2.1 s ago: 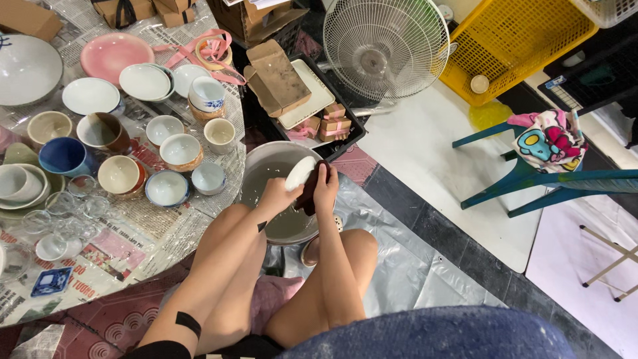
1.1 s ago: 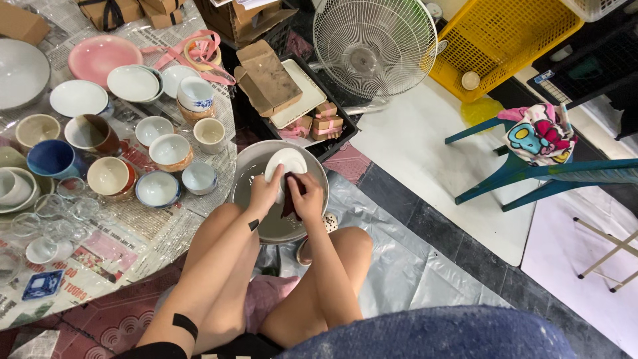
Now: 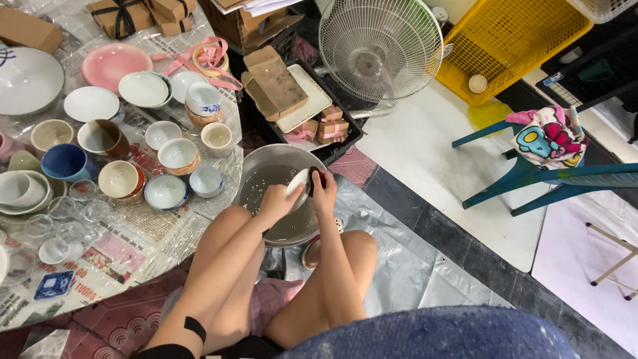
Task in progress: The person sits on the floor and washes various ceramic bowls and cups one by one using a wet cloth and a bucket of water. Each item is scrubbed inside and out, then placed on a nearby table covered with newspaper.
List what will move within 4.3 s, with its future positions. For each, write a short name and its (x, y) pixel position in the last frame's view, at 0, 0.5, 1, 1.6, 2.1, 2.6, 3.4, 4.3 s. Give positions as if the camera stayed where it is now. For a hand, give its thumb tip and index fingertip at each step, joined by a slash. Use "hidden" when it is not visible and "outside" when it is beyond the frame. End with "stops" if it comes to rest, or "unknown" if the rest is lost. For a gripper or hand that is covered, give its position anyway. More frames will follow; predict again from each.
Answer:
white saucer with colorful pattern: (298, 185) (295, 177) (298, 184) (292, 184) (290, 177) (279, 176) (167, 252) (158, 243)
dark maroon washcloth: (312, 182) (312, 199) (299, 214) (309, 181) (299, 195) (304, 194) (290, 202) (278, 204)
left hand: (303, 186)/(289, 197) (280, 166)/(287, 184) (290, 173)/(279, 169) (287, 180)/(296, 180) (293, 177)/(287, 170) (266, 171)/(267, 164) (148, 267)/(152, 258) (183, 235)/(172, 223)
right hand: (315, 173)/(315, 172) (331, 175)/(328, 171) (327, 174)/(315, 172) (295, 188)/(301, 194) (300, 185)/(298, 178) (312, 178)/(323, 175) (289, 192)/(293, 184) (279, 195)/(287, 187)

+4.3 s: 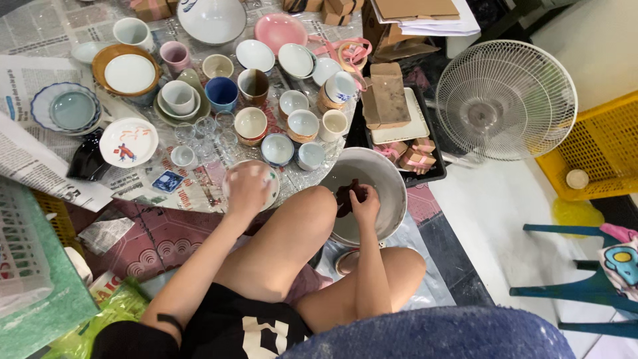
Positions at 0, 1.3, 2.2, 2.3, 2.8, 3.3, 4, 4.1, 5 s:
dark maroon washcloth: (347, 197) (351, 198) (352, 197) (351, 198) (358, 192) (386, 205) (402, 201) (400, 199) (383, 203)
cream bowl with red band: (250, 124) (250, 124) (254, 121) (254, 122) (286, 105) (383, 162) (350, 196) (347, 199) (384, 170)
left hand: (270, 184)/(267, 170) (295, 170)/(298, 169) (249, 123)/(252, 110) (252, 121)/(254, 108) (286, 133)/(283, 81) (384, 180)/(375, 150) (343, 207)/(333, 196) (356, 209)/(342, 192) (377, 189)/(380, 155)
right hand: (351, 191)/(361, 186) (353, 194)/(363, 188) (355, 192)/(364, 187) (355, 193)/(365, 187) (366, 187)/(375, 185) (401, 198)/(402, 199) (401, 200)/(409, 199) (402, 200)/(410, 198) (394, 198)/(401, 196)

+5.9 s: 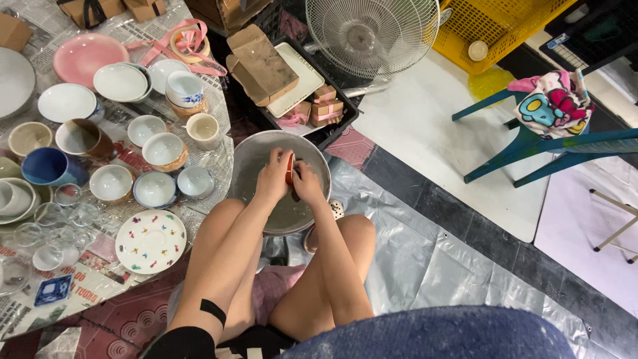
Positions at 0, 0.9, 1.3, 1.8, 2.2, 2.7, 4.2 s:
dark maroon washcloth: (297, 179) (297, 166) (298, 189) (298, 197) (301, 193) (305, 167) (285, 176)
cream bowl with red band: (288, 168) (290, 164) (294, 168) (297, 169) (297, 170) (299, 169) (274, 163)
left hand: (286, 179)/(290, 151) (287, 172)/(286, 147) (296, 188)/(291, 151) (304, 187)/(293, 152) (302, 187)/(292, 152) (309, 181)/(300, 169) (263, 147)/(271, 147)
right hand: (293, 171)/(295, 164) (286, 168)/(290, 155) (295, 166)/(294, 168) (315, 155)/(303, 159) (314, 154)/(306, 157) (315, 157)/(297, 158) (285, 170)/(284, 174)

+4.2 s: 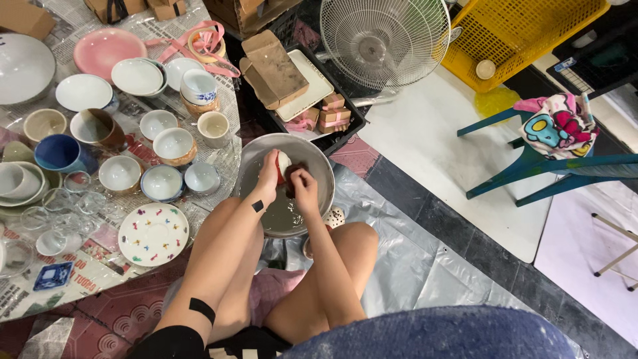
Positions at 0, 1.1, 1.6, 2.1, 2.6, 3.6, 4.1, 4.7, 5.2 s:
dark maroon washcloth: (292, 181) (308, 199) (292, 182) hidden hidden (312, 172) (310, 187) (313, 203) (300, 200)
cream bowl with red band: (282, 167) (294, 172) (292, 160) (294, 159) (291, 160) (295, 166) (305, 174) stops
left hand: (273, 151)/(281, 151) (307, 183)/(291, 163) (291, 151)/(298, 157) (303, 173)/(285, 140) (301, 177)/(283, 143) (294, 183)/(291, 149) (300, 188)/(308, 159) (315, 188)/(299, 158) (294, 171)/(299, 156)
right hand: (293, 174)/(292, 179) (307, 166)/(317, 177) (307, 180)/(299, 175) (332, 197)/(345, 200) (332, 194)/(342, 198) (312, 176)/(318, 166) (313, 188)/(305, 177) (325, 174)/(316, 176) (311, 174)/(318, 169)

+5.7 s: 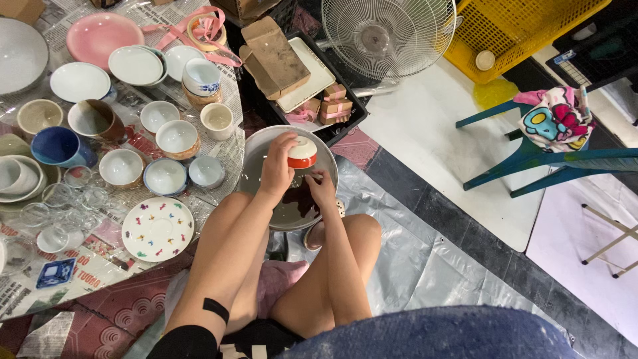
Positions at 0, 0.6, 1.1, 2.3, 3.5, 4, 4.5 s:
dark maroon washcloth: (302, 196) (304, 195) (299, 199) (302, 199) (306, 208) (320, 192) (323, 174)
cream bowl with red band: (301, 154) (209, 175) (171, 177) (165, 177) stops
white cup with orange patterned outside: (122, 168) (122, 168) (122, 168) (134, 160) (311, 176) (290, 174) (299, 193)
left hand: (290, 162)/(296, 142) (195, 168)/(192, 155) (160, 178)/(148, 171) (131, 160)/(132, 161) (305, 180)/(297, 164) (288, 175)/(283, 169) (297, 188)/(290, 184)
right hand: (307, 176)/(315, 170) (309, 185)/(313, 173) (303, 186)/(306, 175) (309, 185)/(311, 176) (314, 180)/(310, 180) (334, 171)/(346, 165) (328, 170)/(331, 160)

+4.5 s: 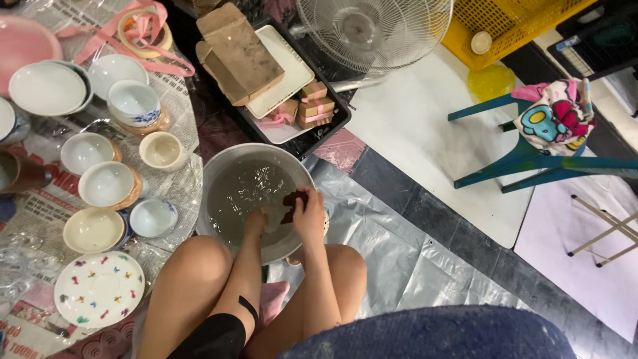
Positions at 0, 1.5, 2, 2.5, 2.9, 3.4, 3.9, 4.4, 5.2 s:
dark maroon washcloth: (294, 204) (272, 202) (274, 193) (265, 211) (274, 216) (274, 216) (266, 221) (272, 213) (268, 227)
white cup with orange patterned outside: (269, 217) (252, 196) (257, 186) (262, 186) (261, 196) (274, 209) (260, 205) (262, 197) (263, 210)
left hand: (268, 208)/(261, 203) (244, 192)/(238, 185) (255, 189)/(246, 173) (253, 183)/(248, 163) (252, 194)/(260, 176) (264, 200)/(262, 178) (251, 196)/(250, 191) (245, 196)/(251, 177) (267, 186)/(261, 179)
right hand: (300, 200)/(304, 188) (284, 199)/(289, 189) (254, 221)/(261, 194) (263, 207)/(272, 197) (266, 209)/(281, 197) (280, 203)/(286, 191) (268, 223)/(265, 199) (292, 193)/(283, 181) (282, 194)/(272, 189)

